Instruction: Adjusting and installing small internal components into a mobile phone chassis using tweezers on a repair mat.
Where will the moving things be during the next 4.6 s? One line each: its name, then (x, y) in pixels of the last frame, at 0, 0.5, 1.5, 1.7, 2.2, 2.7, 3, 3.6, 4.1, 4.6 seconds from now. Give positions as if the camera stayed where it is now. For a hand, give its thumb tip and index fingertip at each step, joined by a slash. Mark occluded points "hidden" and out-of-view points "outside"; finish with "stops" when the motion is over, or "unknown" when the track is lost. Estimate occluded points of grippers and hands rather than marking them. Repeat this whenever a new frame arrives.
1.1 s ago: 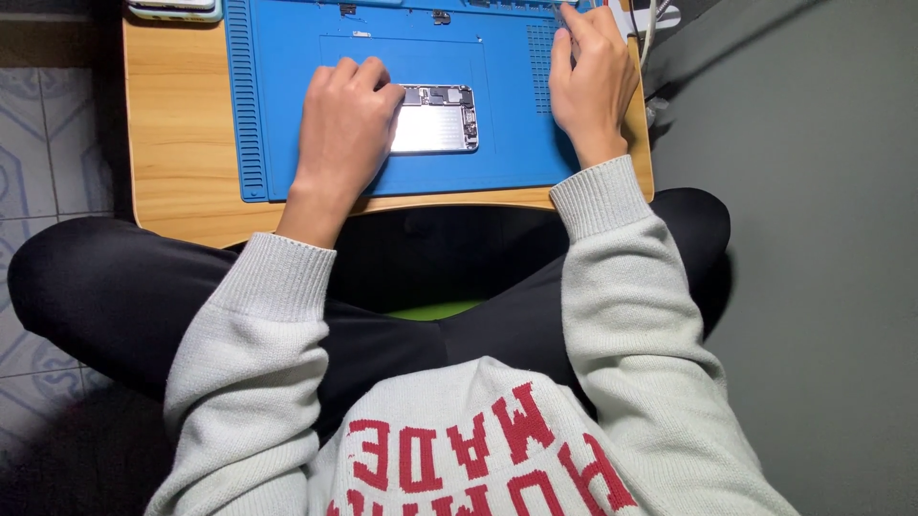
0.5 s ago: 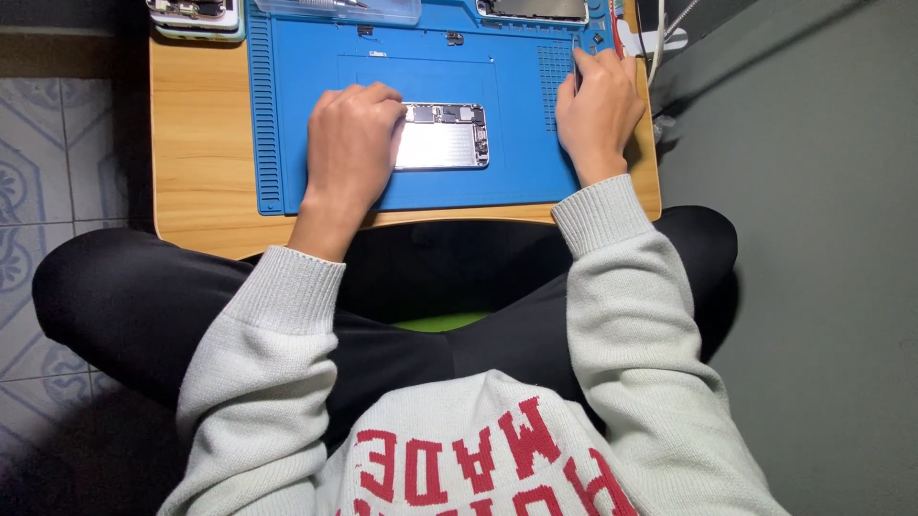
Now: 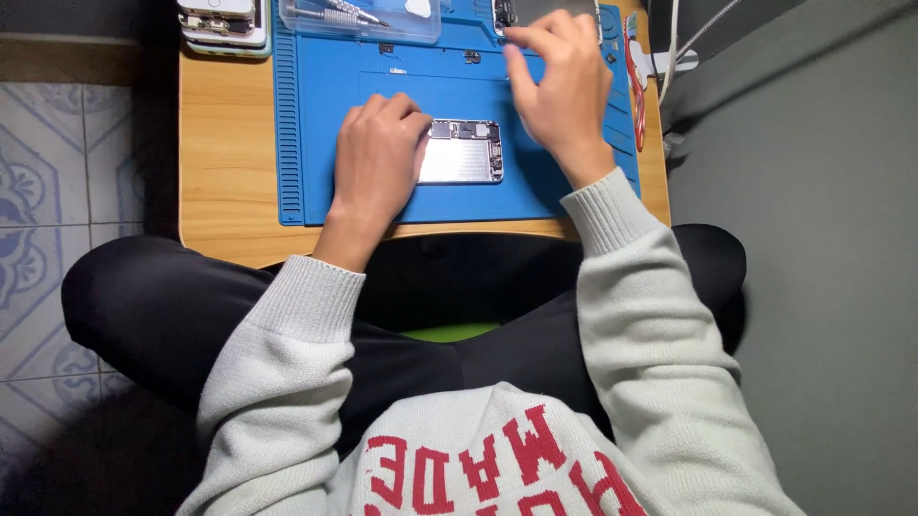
blue precision screwdriver: (349, 9) (388, 30) (471, 76) (464, 99) (463, 97) (478, 89) (480, 89) (483, 87) (481, 89) (458, 94)
left hand: (423, 131)/(426, 124) (419, 137)/(425, 135) (422, 135)/(418, 127) (422, 134)/(419, 127) (428, 131)/(423, 120) (441, 113)/(442, 110) (441, 114)/(444, 113) (443, 116)/(446, 114) (450, 121)/(443, 109) (439, 139)/(425, 117)

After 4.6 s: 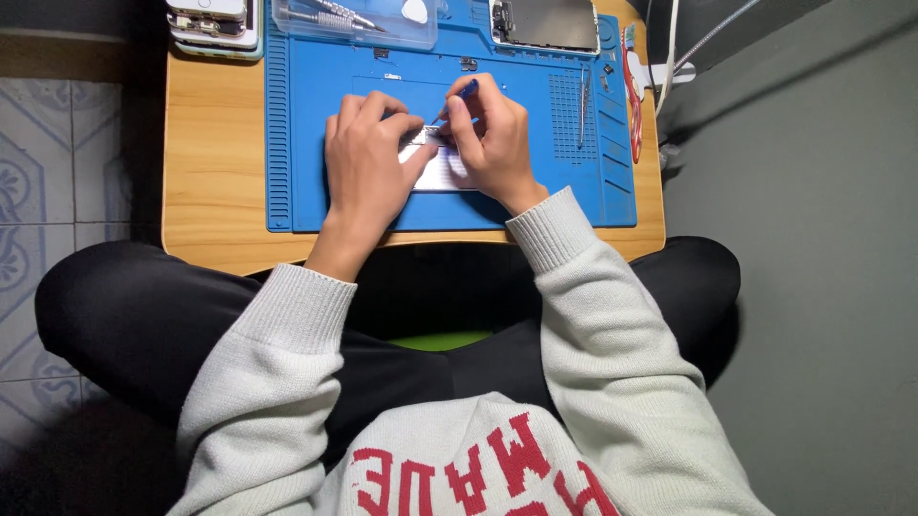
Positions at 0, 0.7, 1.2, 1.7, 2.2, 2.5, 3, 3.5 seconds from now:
blue precision screwdriver: (455, 102) (443, 111) (440, 111) (436, 107) (433, 109) (433, 106) (437, 107) (439, 114)
right hand: (453, 98)/(451, 104) (439, 108)/(439, 112) (435, 109)/(437, 115) (425, 107)/(429, 69) (430, 94)/(419, 65) (433, 91)/(419, 54) (434, 92)/(424, 64) (428, 96)/(431, 69)

